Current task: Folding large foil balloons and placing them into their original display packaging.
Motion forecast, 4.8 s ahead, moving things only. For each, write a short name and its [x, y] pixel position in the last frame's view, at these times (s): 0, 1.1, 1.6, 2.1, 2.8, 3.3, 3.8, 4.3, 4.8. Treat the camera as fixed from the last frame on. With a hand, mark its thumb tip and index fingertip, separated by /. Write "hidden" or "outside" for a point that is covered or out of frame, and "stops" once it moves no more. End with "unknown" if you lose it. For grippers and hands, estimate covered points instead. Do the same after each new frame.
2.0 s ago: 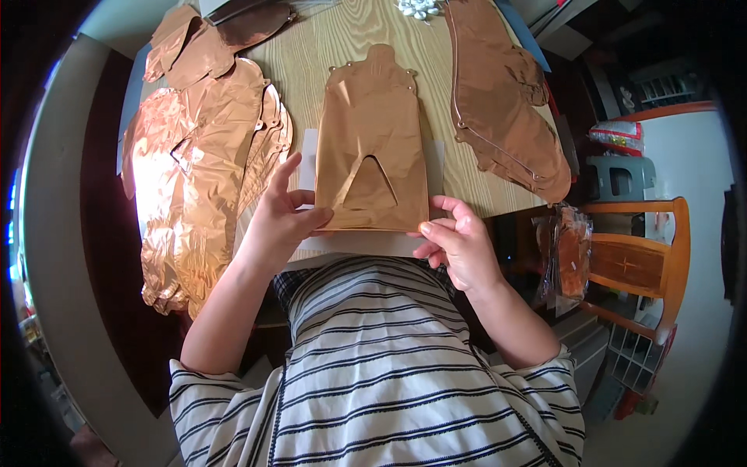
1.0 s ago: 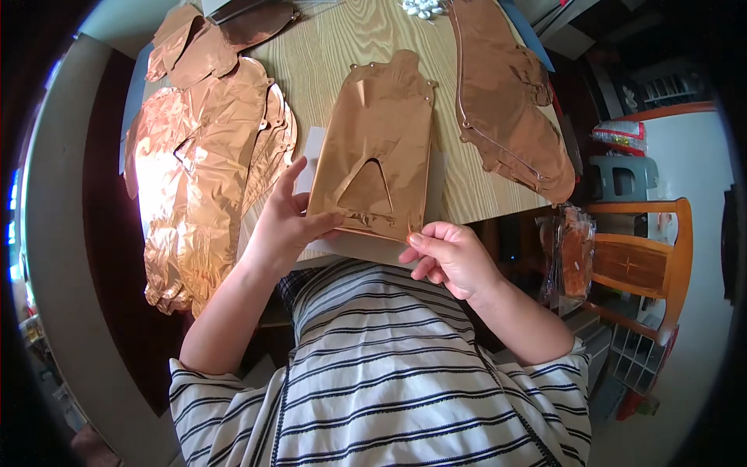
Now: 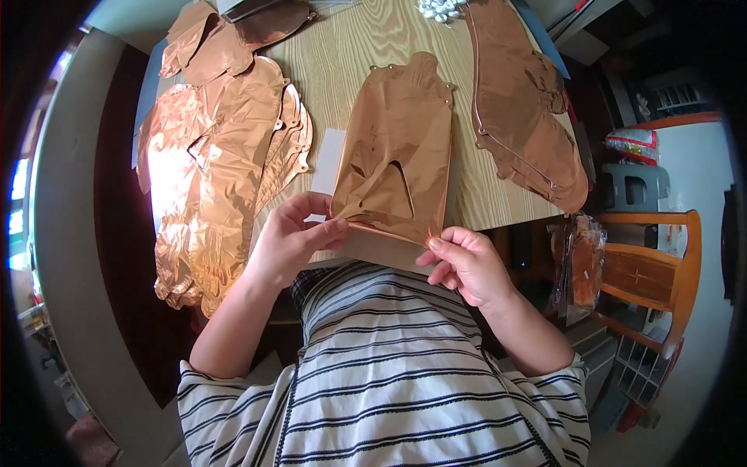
rose-gold foil balloon: [397, 152] [390, 136] [385, 119] [389, 117] [393, 122] [394, 120] [394, 122] [396, 122] [380, 119]
white cardboard backing card: [383, 249] [383, 249] [383, 249] [383, 249] [383, 249] [383, 249] [383, 249] [383, 249] [422, 220]
left hand: [343, 221]/[339, 210] [339, 195]/[341, 199] [347, 186]/[349, 185] [348, 187]/[349, 186] [347, 189]/[349, 189] [349, 194]/[351, 190] [350, 194]/[355, 171] [375, 188]/[384, 154] [400, 213]/[403, 159]
right hand: [434, 238]/[428, 247] [430, 209]/[437, 225] [451, 175]/[460, 183] [408, 211]/[408, 178] [397, 233]/[414, 188] [362, 237]/[359, 180] [357, 245]/[364, 186] [458, 187]/[467, 160] [450, 194]/[457, 175]

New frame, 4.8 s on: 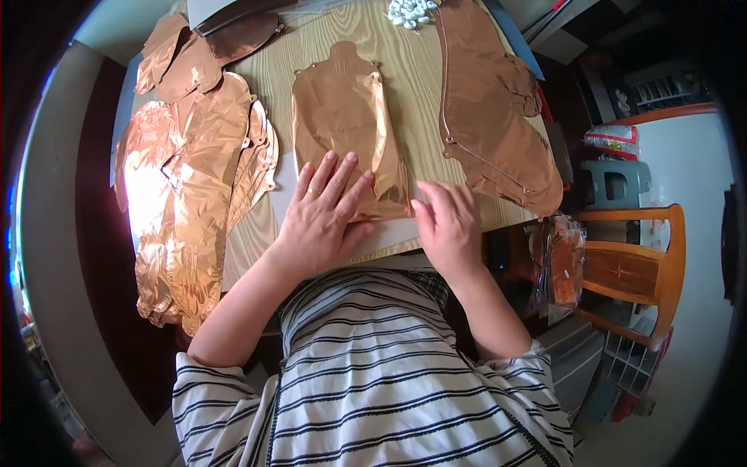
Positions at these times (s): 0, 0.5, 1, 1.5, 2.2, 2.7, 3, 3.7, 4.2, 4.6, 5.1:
rose-gold foil balloon: [344, 134] [374, 197] [357, 219] [344, 201] [348, 170] [344, 168] [341, 166] stops
white cardboard backing card: [388, 235] [392, 308] [377, 346] [375, 308] [370, 270] stops
left hand: [368, 227]/[368, 173] [368, 296]/[371, 246] [315, 264]/[285, 194] [305, 236]/[276, 181] [344, 264]/[336, 212] [339, 259]/[334, 213] [327, 255]/[312, 212] [310, 249]/[275, 200] [304, 244]/[284, 207] [304, 247]/[302, 230] [307, 251]/[318, 242]
right hand: [417, 206]/[423, 187] [422, 266]/[421, 272] [425, 290]/[419, 284] [429, 252]/[440, 222] [418, 235]/[415, 230] [407, 221]/[413, 205] [403, 216]/[408, 191] [406, 218]/[402, 200] [405, 209]/[405, 219] [416, 202]/[411, 214] [414, 202]/[407, 213]

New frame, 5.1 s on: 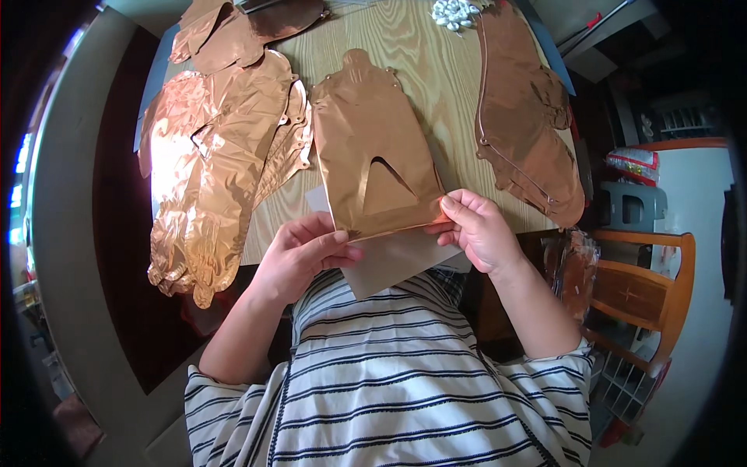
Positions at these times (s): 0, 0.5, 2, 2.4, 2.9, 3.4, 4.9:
rose-gold foil balloon: [373, 152] [373, 150] [387, 153] [377, 138] [378, 133] [378, 132] [382, 139]
left hand: [337, 231]/[347, 224] [343, 234]/[350, 230] [355, 236]/[354, 222] [412, 216]/[431, 200] [429, 208]/[442, 186] [423, 207]/[443, 184] [400, 256]/[420, 221]
right hand: [446, 197]/[437, 207] [447, 205]/[440, 212] [451, 211]/[458, 199] [447, 203]/[453, 192] [448, 202]/[452, 192] [454, 215]/[452, 198] [452, 235]/[451, 197]

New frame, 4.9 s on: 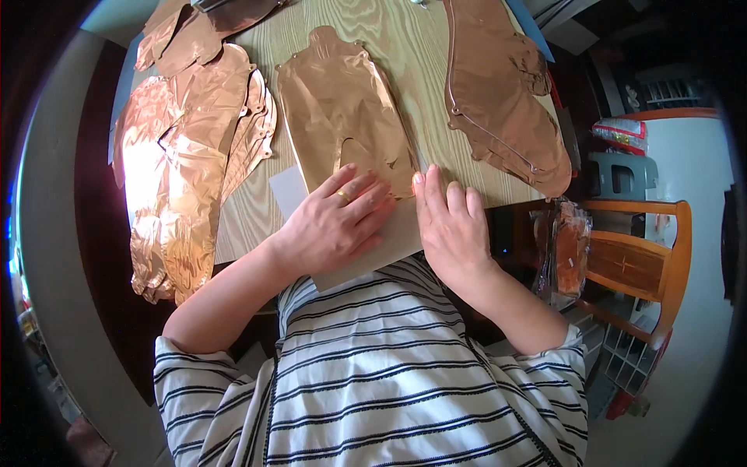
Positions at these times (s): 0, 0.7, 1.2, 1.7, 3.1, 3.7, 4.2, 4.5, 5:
rose-gold foil balloon: [345, 119] [345, 129] [340, 113] [343, 113] [354, 129] [370, 182] [356, 215] [367, 218] [373, 265]
white cardboard backing card: [392, 242] [392, 242] [392, 242] [392, 242] [392, 242] [378, 296] [369, 331] [368, 336] [367, 351]
left hand: [375, 239]/[392, 200] [304, 242]/[308, 224] [388, 191]/[407, 158] [385, 191]/[404, 160] [327, 197]/[340, 145] [303, 254]/[295, 209] [313, 251]/[280, 174] [313, 235]/[289, 165] [304, 276]/[306, 233]
right hand: [430, 212]/[425, 173] [431, 209]/[425, 173] [414, 228]/[411, 188] [402, 232]/[412, 194] [403, 240]/[406, 199] [426, 245]/[415, 235] [428, 248]/[418, 231] [427, 224]/[425, 183] [439, 257]/[430, 222]

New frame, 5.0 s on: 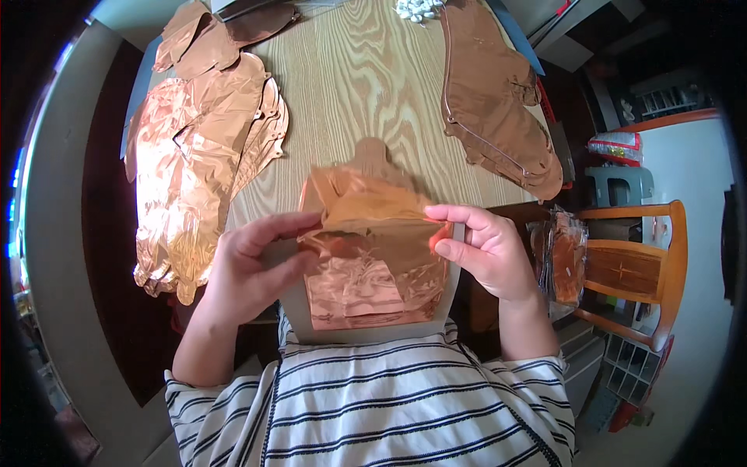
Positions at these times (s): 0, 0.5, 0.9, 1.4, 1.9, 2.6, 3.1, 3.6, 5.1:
rose-gold foil balloon: [376, 251] [378, 320] [376, 213] [394, 194] [374, 213] [373, 207] [369, 208] [362, 210] [360, 180]
white cardboard backing card: [369, 335] [366, 345] [381, 275] [381, 256] [380, 271] [375, 277] [371, 275] [377, 268] [368, 208]
left hand: [311, 260]/[314, 220] [297, 339]/[277, 322] [336, 184]/[328, 154] [382, 207]/[386, 157] [384, 169]/[371, 153] [377, 162]/[366, 168] [361, 164]/[353, 168] [355, 169]/[346, 171] [361, 139]/[345, 144]
right hand: [438, 246]/[428, 213] [461, 310]/[458, 296] [417, 176]/[416, 175] [432, 227]/[458, 219] [429, 233]/[429, 229] [435, 221]/[434, 219] [437, 223]/[439, 216] [442, 222]/[438, 218] [391, 155]/[410, 115]

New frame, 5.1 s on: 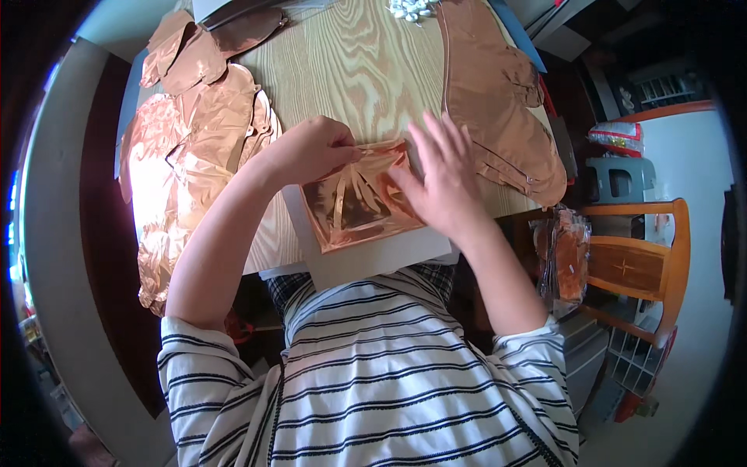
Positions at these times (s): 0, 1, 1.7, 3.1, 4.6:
rose-gold foil balloon: [360, 196] [365, 198] [369, 195] [359, 179] [379, 170]
white cardboard backing card: [376, 257] [376, 257] [376, 257] [376, 257] [489, 230]
left hand: [358, 152]/[342, 157] [356, 156]/[349, 155] [308, 159]/[303, 160] [320, 145]/[307, 123] [395, 190]/[371, 133]
right hand: [390, 169]/[409, 126] [380, 153]/[382, 150] [389, 144]/[396, 153] [377, 132]/[386, 139] [560, 255]/[552, 254]

